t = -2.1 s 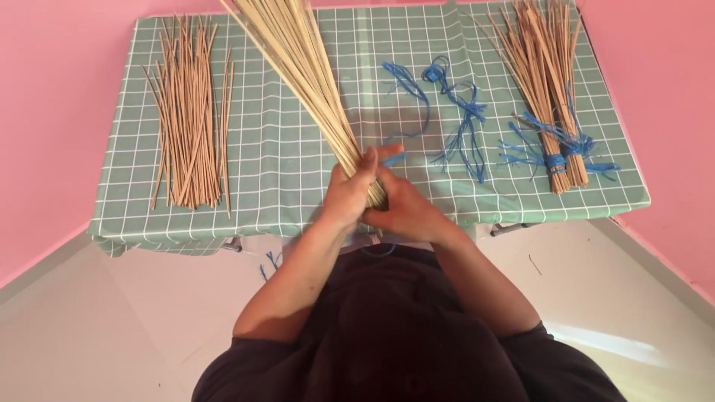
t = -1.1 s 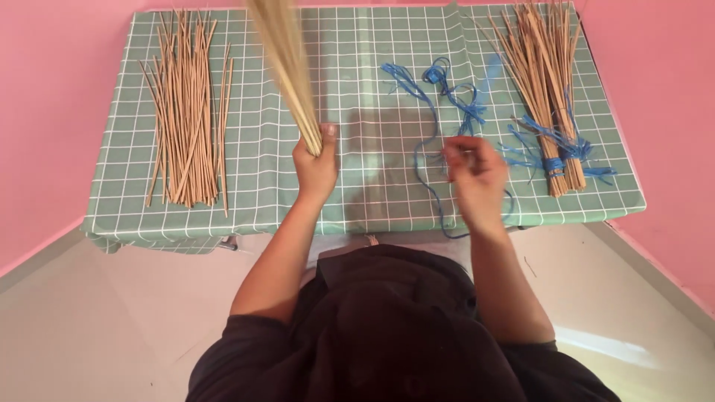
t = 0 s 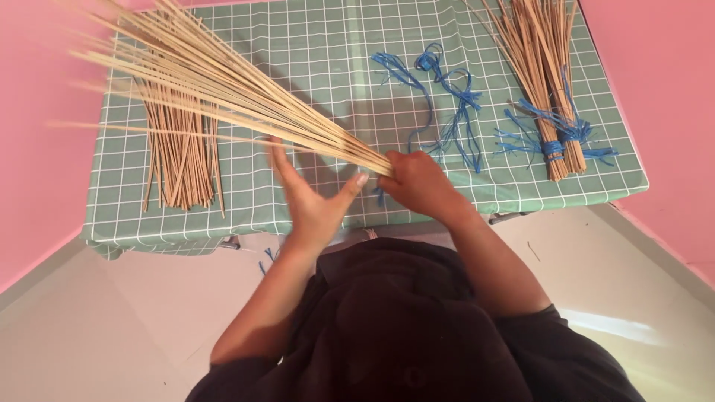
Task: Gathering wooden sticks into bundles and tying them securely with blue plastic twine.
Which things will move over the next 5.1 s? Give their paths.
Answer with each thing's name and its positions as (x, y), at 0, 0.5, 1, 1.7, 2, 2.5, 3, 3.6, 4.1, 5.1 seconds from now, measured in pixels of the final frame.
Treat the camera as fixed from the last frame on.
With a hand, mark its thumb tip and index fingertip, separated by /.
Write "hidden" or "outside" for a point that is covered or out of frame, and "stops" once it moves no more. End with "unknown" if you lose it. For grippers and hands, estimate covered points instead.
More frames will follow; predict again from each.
bundle of long pale wooden sticks: (263, 112) (272, 109) (263, 156) (289, 167) (288, 170) (287, 176) (275, 174) (234, 167) (242, 185) (258, 178)
blue plastic twine strand: (409, 145) (416, 144) (411, 146) (422, 135) (405, 144) (394, 157) (386, 151) (367, 159) (379, 175) (370, 139)
left hand: (374, 181)/(294, 131) (360, 182)/(319, 126) (356, 173)/(354, 172) (390, 169)/(379, 164) (395, 182)/(382, 158) (406, 184)/(414, 119) (391, 151)/(407, 131) (354, 142)/(347, 139) (360, 181)/(359, 174) (354, 151)/(348, 151)
right hand: (379, 183)/(393, 176) (380, 176)/(396, 168) (384, 190)/(391, 173) (426, 143)/(428, 137) (417, 151)/(417, 133) (416, 159)/(413, 143) (406, 176)/(409, 183) (390, 189)/(385, 179) (378, 157)/(379, 162) (375, 177)/(374, 182)

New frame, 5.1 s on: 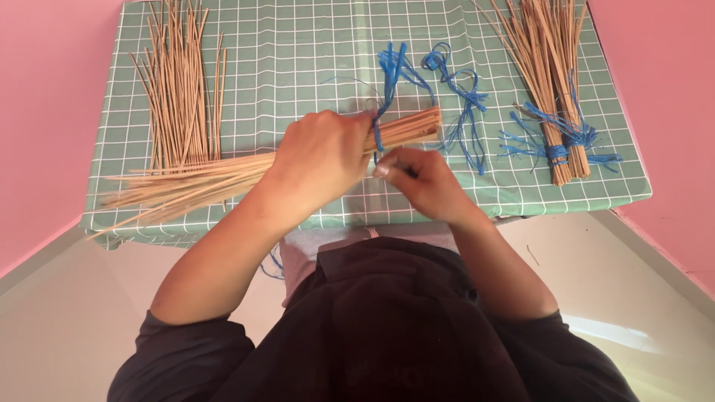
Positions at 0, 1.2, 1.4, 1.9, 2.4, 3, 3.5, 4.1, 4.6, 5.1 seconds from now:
bundle of long pale wooden sticks: (263, 170) (230, 148) (221, 139) (262, 155) (238, 147) (219, 140) (249, 180) (244, 151) (256, 157) (268, 162)
blue plastic twine strand: (378, 134) (378, 147) (374, 166) (390, 171) (396, 192) (365, 132) (412, 205) (396, 204) (382, 142) (421, 196)
left hand: (362, 145)/(355, 145) (360, 131)/(352, 143) (354, 147)/(354, 160) (366, 151)/(365, 161) (369, 186)/(364, 190) (345, 116)/(336, 131) (376, 184)/(377, 184) (372, 193)/(367, 198) (361, 136)/(353, 135) (381, 171)/(388, 176)
right hand: (381, 173)/(379, 178) (390, 206)/(389, 204) (432, 186)/(423, 176) (400, 180)/(396, 183) (432, 147)/(431, 137) (393, 215)/(390, 217) (413, 146)/(411, 145) (442, 163)/(437, 151) (401, 195)/(396, 196) (448, 157)/(452, 165)

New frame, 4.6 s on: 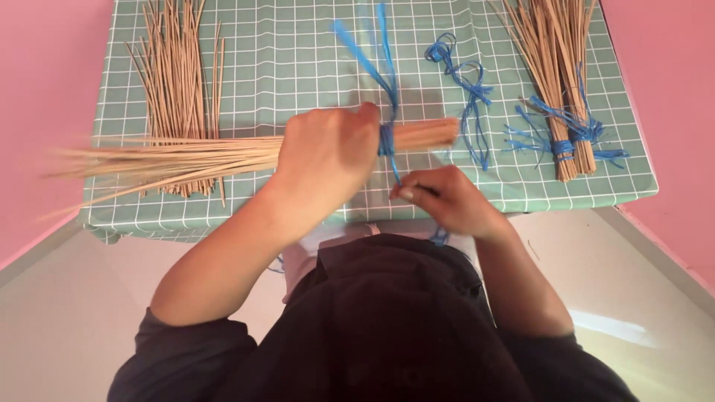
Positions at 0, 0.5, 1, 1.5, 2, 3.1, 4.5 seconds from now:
bundle of long pale wooden sticks: (257, 153) (269, 158) (245, 153) (266, 170) (340, 170) (344, 197) (355, 185)
blue plastic twine strand: (387, 138) (425, 195) (399, 163) (430, 231) (386, 166) (388, 123) (384, 113)
left hand: (365, 134)/(356, 132) (385, 169)/(392, 175) (369, 151)/(375, 160) (402, 210)/(396, 213) (390, 195)/(394, 161) (394, 140)/(395, 92) (371, 112)/(371, 105)
right hand: (404, 194)/(399, 194) (454, 155)/(458, 164) (410, 204)/(423, 212) (443, 160)/(433, 161) (400, 203)/(394, 210) (414, 128)/(404, 141) (390, 109)/(384, 98)

